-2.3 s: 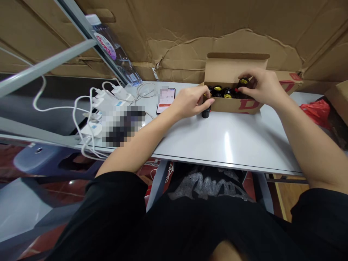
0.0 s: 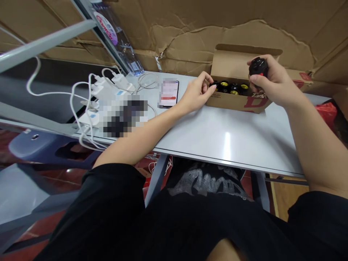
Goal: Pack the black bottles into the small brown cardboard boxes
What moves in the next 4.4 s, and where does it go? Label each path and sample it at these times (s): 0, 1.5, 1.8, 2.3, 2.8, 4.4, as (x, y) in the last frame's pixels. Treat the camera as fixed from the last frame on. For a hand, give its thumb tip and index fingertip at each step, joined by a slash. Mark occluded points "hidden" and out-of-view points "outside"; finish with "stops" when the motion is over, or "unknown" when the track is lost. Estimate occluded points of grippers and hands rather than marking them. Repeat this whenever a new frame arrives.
small black bottle: (258, 70) (261, 80) (261, 82) (258, 85) (254, 88) hidden
left hand: (214, 87)/(213, 84) (212, 83)/(209, 82) (212, 84)/(209, 82) (211, 85)/(208, 82) (211, 85)/(206, 81) (212, 89)/(217, 75)
right hand: (240, 82)/(250, 68) (259, 89)/(255, 78) (259, 90)/(256, 79) (254, 92)/(252, 85) (251, 94)/(245, 88) unknown

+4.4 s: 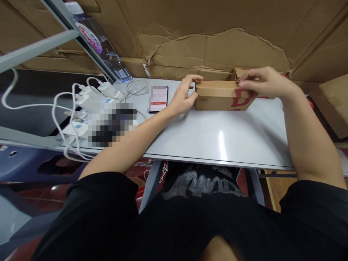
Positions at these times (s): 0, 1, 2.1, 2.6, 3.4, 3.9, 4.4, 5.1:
small brown cardboard box with red logo: (224, 96) (219, 97) (206, 91) (205, 84) (202, 81) (200, 79) (199, 79) (189, 78)
small brown cardboard box with red logo: (261, 77) (261, 77) (261, 77) (261, 77) (263, 84) (263, 84) (259, 89) (251, 105)
left hand: (200, 93)/(204, 79) (206, 96)/(211, 88) (194, 95)/(197, 80) (189, 89)/(189, 69) (198, 99)/(202, 88) (189, 97)/(195, 90) (194, 99)/(194, 93) (210, 111)/(213, 89)

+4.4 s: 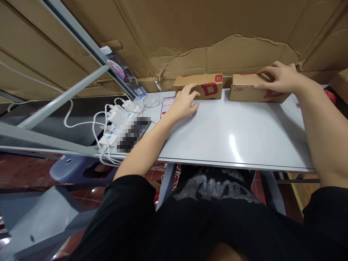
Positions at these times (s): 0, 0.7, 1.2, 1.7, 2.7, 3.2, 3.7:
small brown cardboard box with red logo: (199, 86) (187, 88) stops
small brown cardboard box with red logo: (259, 88) (246, 105) (226, 110) (223, 113) (222, 114) (228, 113) (232, 107)
left hand: (200, 104)/(200, 99) (214, 114)/(216, 93) (211, 122)/(214, 98) (212, 122)/(216, 97) (208, 99)/(210, 105) (225, 128)/(229, 108) (215, 117)/(209, 90)
right hand: (253, 84)/(256, 76) (234, 105)/(232, 91) (236, 109)/(229, 98) unknown

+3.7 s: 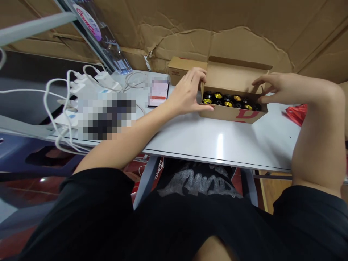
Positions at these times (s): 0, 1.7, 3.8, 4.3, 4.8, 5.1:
small brown cardboard box with red logo: (234, 105) (230, 88) stops
small black bottle: (207, 100) (202, 85) (241, 74) (232, 82) (207, 93) (203, 95)
small black bottle: (257, 107) (246, 88) (244, 94) (240, 96) (242, 108) (239, 110)
left hand: (210, 112)/(209, 83) (199, 89)/(202, 90) (231, 71)/(233, 73) (218, 95)/(226, 83) (202, 104)/(202, 92) (201, 108)/(199, 94)
right hand: (256, 101)/(248, 89) (243, 88)/(243, 87) (237, 90)/(236, 85) (240, 102)/(241, 94) (242, 110)/(243, 106) (238, 113)/(238, 109)

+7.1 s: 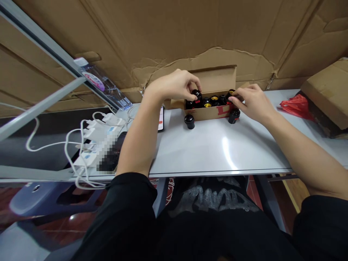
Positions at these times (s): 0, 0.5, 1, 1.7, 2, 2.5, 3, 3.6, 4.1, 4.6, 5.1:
small black bottle: (196, 96) (204, 120) (200, 124) stops
small black bottle: (231, 95) (232, 95) (227, 98) (222, 106) (222, 116) (224, 120) stops
small black bottle: hidden hidden hidden hidden hidden hidden (207, 101) (204, 99) (207, 97) (208, 103) (209, 109)
small black bottle: hidden hidden hidden hidden hidden hidden hidden (215, 99) (219, 101) (220, 100) (224, 100)
left hand: (192, 99)/(200, 96) (198, 121)/(206, 120) (195, 124)/(201, 122) (213, 119)/(213, 102) (200, 128)/(203, 108) (212, 99)/(208, 104) (203, 105)/(204, 102) (200, 100)/(209, 101) (206, 94)/(208, 95) unknown
right hand: (230, 98)/(227, 99) (230, 100)/(224, 83) (228, 106)/(221, 87) (221, 114)/(214, 98) (223, 121)/(215, 111) (223, 121)/(219, 113) (218, 117)/(213, 104) (212, 109)/(211, 107) (220, 106)/(211, 100) (222, 102)/(211, 95) (229, 101)/(217, 91)

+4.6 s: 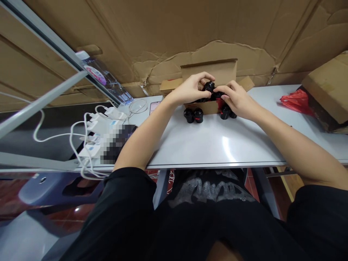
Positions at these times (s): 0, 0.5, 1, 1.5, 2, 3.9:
small black bottle: (207, 97) (208, 103) (209, 110) (208, 113) (209, 113) (204, 113)
small black bottle: (220, 94) (224, 95) (221, 109) (216, 115) (218, 113) (213, 114)
right hand: (222, 97)/(211, 89) (228, 95)/(217, 86) (223, 107)/(211, 100) (219, 111)/(210, 108) (217, 117)/(211, 105) (222, 99)/(218, 99)

